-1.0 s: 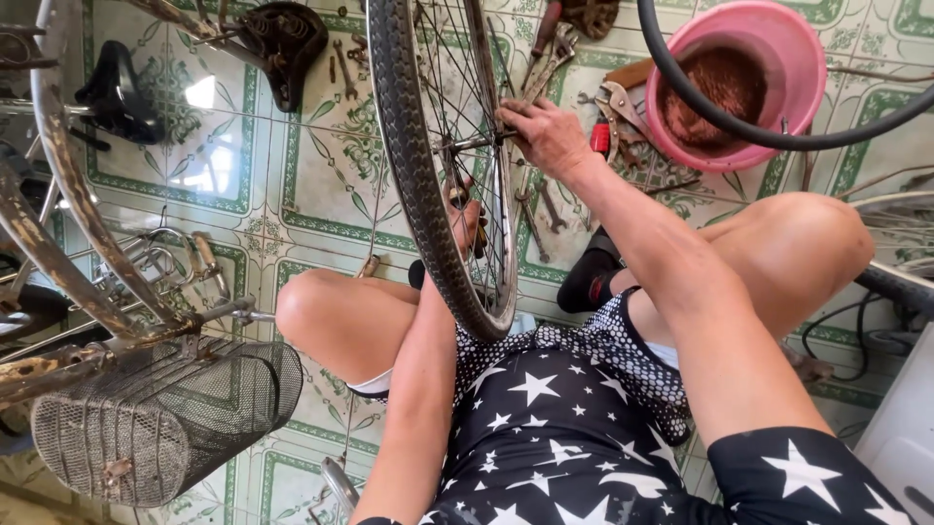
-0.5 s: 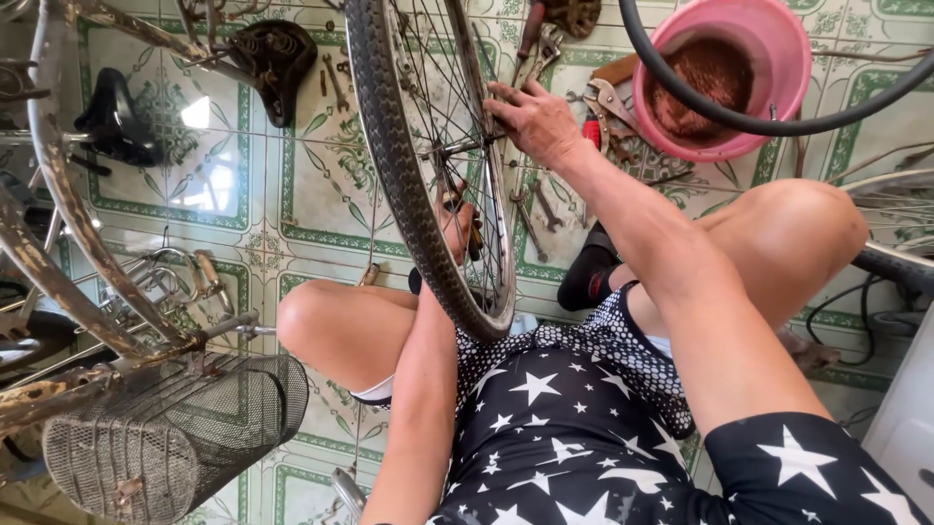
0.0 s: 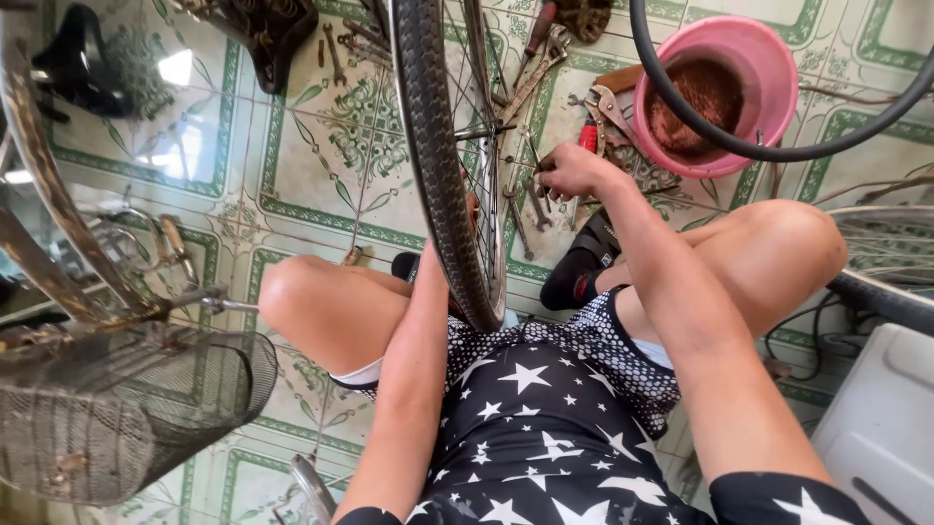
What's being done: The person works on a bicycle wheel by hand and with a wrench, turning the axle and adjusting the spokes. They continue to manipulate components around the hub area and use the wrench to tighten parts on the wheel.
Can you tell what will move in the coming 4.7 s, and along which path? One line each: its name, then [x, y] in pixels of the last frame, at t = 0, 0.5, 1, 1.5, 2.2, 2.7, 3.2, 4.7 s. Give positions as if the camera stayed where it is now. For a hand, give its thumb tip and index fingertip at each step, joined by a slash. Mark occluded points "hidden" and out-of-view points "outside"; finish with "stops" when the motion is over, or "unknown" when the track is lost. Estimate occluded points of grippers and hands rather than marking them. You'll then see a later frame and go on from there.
bicycle wheel with black tire: [450, 134] [469, 140] [477, 143] [476, 139] [494, 126] [498, 116] [501, 118] [471, 140]
wrench with black and yellow handle: [459, 194] [456, 185] [453, 176] [452, 173] [464, 179] [466, 174] [465, 173] hidden
small dark wrench: [541, 175] [524, 164] [524, 166] [516, 164] hidden hidden hidden hidden
left hand: [463, 196]/[470, 179] [466, 177]/[473, 164] [489, 192]/[462, 166] [495, 187]/[462, 160] [490, 180]/[468, 160] [491, 180]/[464, 156] [490, 177]/[466, 156] [467, 183]/[483, 189]
right hand: [538, 177]/[537, 179] [518, 155]/[521, 175] [510, 147]/[512, 165] [502, 154]/[502, 172] [517, 164]/[514, 162] [528, 165]/[515, 157] [528, 157]/[518, 146] [517, 154]/[518, 147]

